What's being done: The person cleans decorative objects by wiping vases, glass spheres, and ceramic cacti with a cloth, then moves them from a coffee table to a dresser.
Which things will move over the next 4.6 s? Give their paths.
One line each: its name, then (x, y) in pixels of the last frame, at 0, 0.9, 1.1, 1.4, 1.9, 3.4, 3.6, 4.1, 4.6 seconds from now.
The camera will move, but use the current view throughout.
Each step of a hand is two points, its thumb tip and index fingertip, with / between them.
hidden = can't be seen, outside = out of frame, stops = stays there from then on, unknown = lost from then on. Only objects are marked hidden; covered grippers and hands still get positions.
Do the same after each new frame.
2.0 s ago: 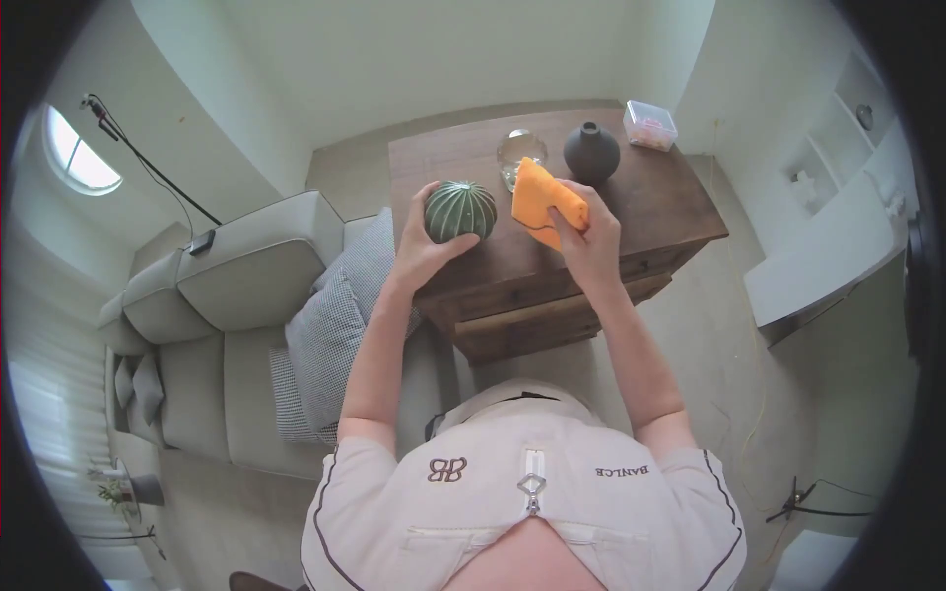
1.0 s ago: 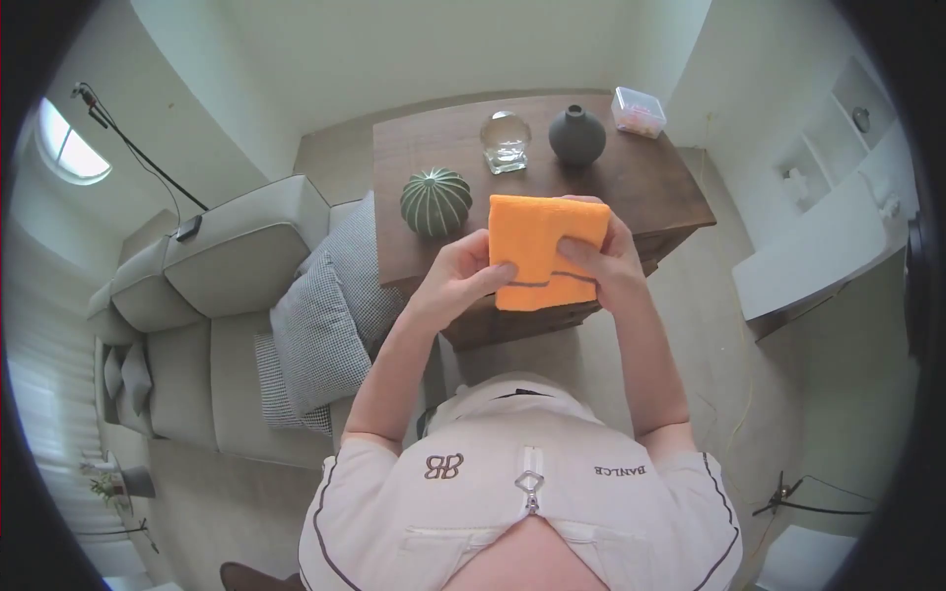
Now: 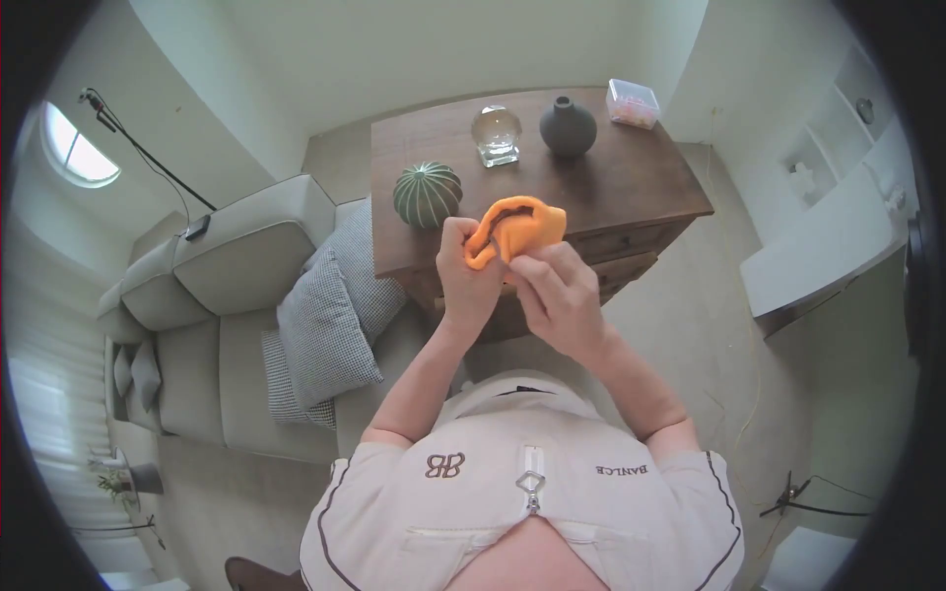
orange cleaning cloth: (516, 230) (524, 216) (532, 227) (542, 254) (540, 249) (549, 276) (553, 274) (547, 241) (487, 207)
left hand: (507, 238)/(482, 243) (516, 214)/(501, 211) (524, 236)/(512, 217) (518, 266)/(521, 243) (521, 254)/(506, 231) (530, 290)/(538, 241) (540, 296)/(532, 243) (535, 286)/(507, 238) (442, 209)/(387, 173)
right hand: (523, 264)/(518, 266) (552, 228)/(552, 220) (565, 214)/(570, 176) (575, 250)/(555, 236) (563, 256)/(560, 242) (577, 272)/(554, 268) (590, 274)/(572, 217) (562, 226)/(543, 218) (482, 191)/(484, 183)

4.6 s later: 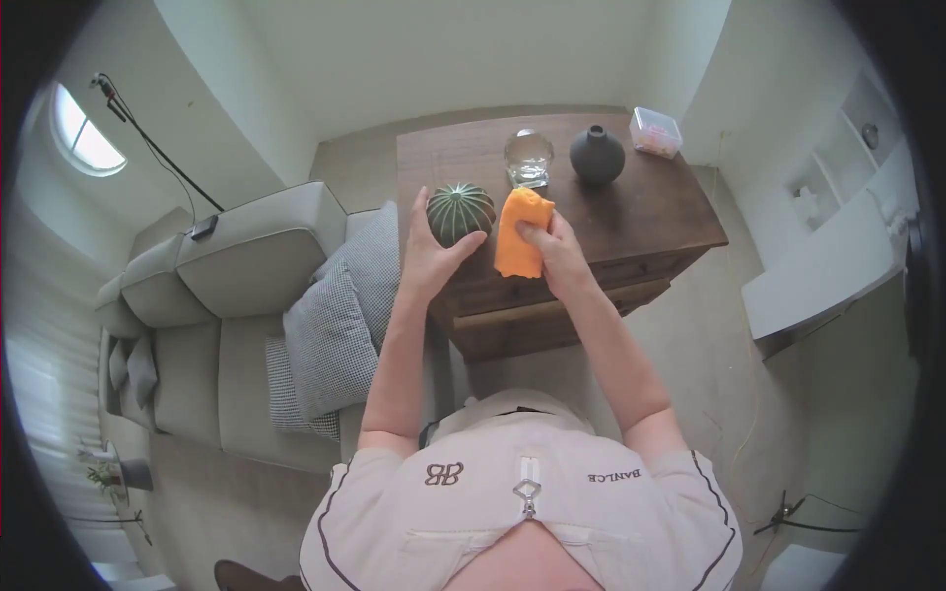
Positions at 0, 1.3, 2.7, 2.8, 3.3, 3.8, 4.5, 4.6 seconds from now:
green ceramic cactus: (460, 214) (487, 237) (516, 242) (514, 242) (507, 233) (513, 232) (495, 247) (497, 252)
orange cleaning cloth: (522, 232) (557, 241) (593, 263) (587, 263) (573, 275) (587, 252) (574, 253) (569, 257)
left hand: (479, 231)/(421, 190) (493, 266)/(466, 194) (546, 283)/(485, 200) (545, 287)/(485, 201) (501, 246)/(502, 214) (496, 252)/(481, 201) (502, 284)/(476, 197) (507, 289)/(479, 198)
right hand: (519, 216)/(519, 207) (562, 249)/(554, 203) (590, 270)/(595, 230) (584, 272)/(589, 226) (569, 287)/(582, 243) (580, 248)/(590, 214) (567, 259)/(571, 214) (566, 260)/(567, 215)

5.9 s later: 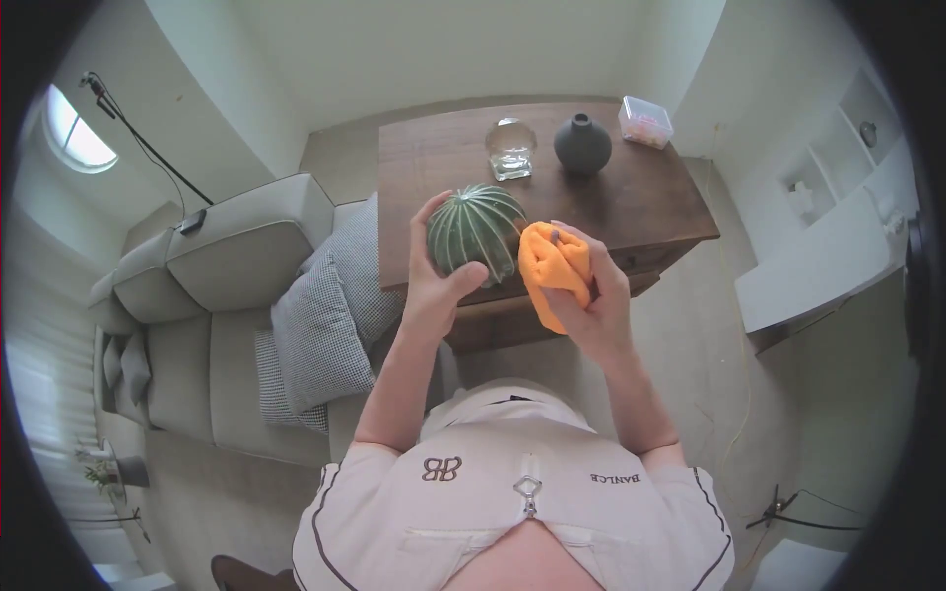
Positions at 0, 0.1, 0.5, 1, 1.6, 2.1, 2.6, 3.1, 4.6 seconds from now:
green ceramic cactus: (476, 235) (477, 233) (482, 240) (474, 255) (473, 246) (479, 244) (479, 245) (479, 229) (469, 232)
left hand: (494, 270)/(448, 194) (483, 261)/(447, 196) (453, 256)/(473, 207) (484, 296)/(457, 202) (453, 264)/(459, 215) (489, 277)/(454, 205) (511, 287)/(451, 203) (441, 237)/(449, 198) (441, 247)/(469, 202)

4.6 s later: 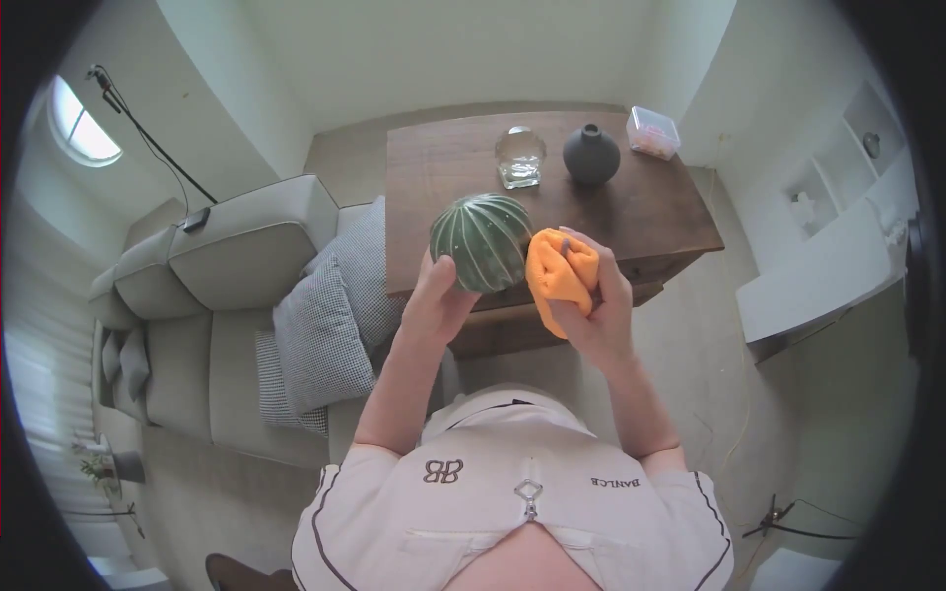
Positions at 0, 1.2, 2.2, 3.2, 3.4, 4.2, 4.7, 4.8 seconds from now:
green ceramic cactus: (480, 242) (502, 232) (502, 223) (501, 256) (497, 250) (491, 230) (475, 221) (463, 208)
orange cleaning cloth: (560, 276) (566, 260) (563, 273) (579, 284) (576, 284) (546, 278) (525, 275) (531, 268)
left hand: (453, 258)/(480, 212) (514, 259)/(481, 194) (507, 246)/(470, 198) (498, 287)/(490, 205) (501, 291)/(484, 203) (494, 255)/(463, 198) (488, 245)/(445, 190) (477, 228)/(436, 181)
right hand: (546, 289)/(562, 243) (555, 274)/(564, 227) (555, 285)/(560, 233) (571, 290)/(577, 239) (559, 295)/(568, 247) (542, 293)/(552, 245) (527, 290)/(528, 244) (526, 284)/(529, 247)

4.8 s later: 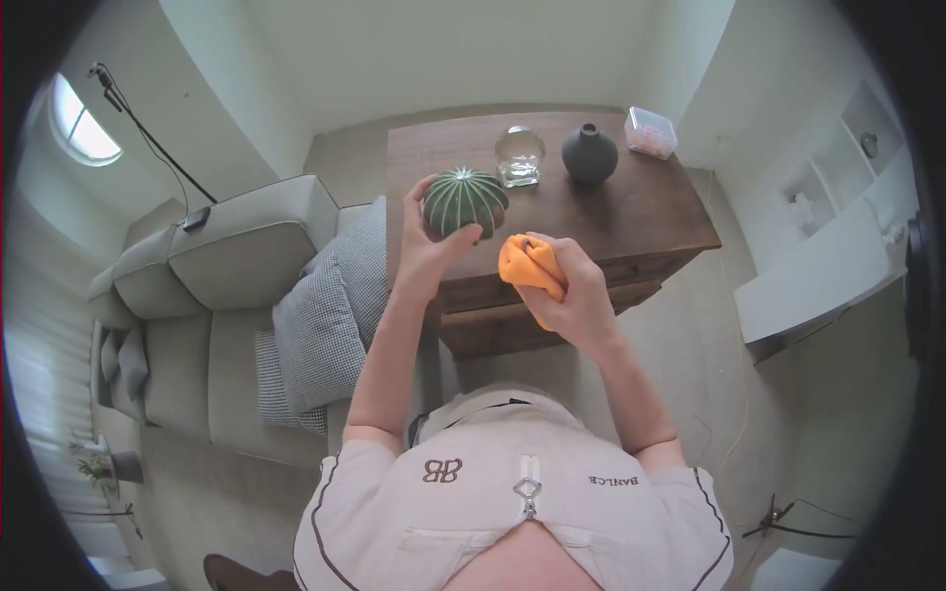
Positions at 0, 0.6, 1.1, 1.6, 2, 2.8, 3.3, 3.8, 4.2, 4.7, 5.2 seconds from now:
green ceramic cactus: (464, 205) (451, 168) (450, 168) (451, 170) stops
orange cleaning cloth: (531, 264) (581, 250) stops
left hand: (478, 225)/(437, 179) (463, 178)/(431, 151) (458, 177)/(426, 152) (462, 178)/(428, 151) (464, 180)/(430, 150) stops
right hand: (526, 280)/(529, 244) (572, 242)/(579, 220) (575, 239)/(580, 219) (577, 241)/(582, 220) (577, 246)/(582, 222) (574, 246)/(581, 227) (576, 244)/(581, 229) stops

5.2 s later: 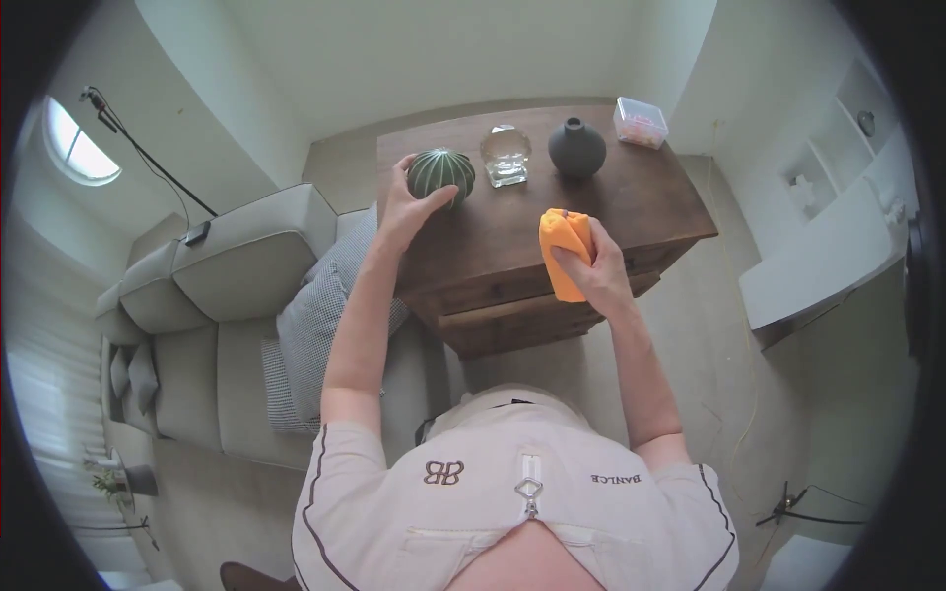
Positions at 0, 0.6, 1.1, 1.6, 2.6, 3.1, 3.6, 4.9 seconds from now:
orange cleaning cloth: (566, 251) (547, 233) (450, 280) (437, 367) outside outside outside outside
left hand: (452, 187)/(416, 158) (451, 206)/(401, 178) (440, 297)/(428, 277) (415, 402)/(422, 367) outside outside outside outside
right hand: (555, 244)/(559, 223) (538, 229)/(530, 209) (434, 281)/(435, 236) (427, 342)/(413, 327) outside outside outside outside

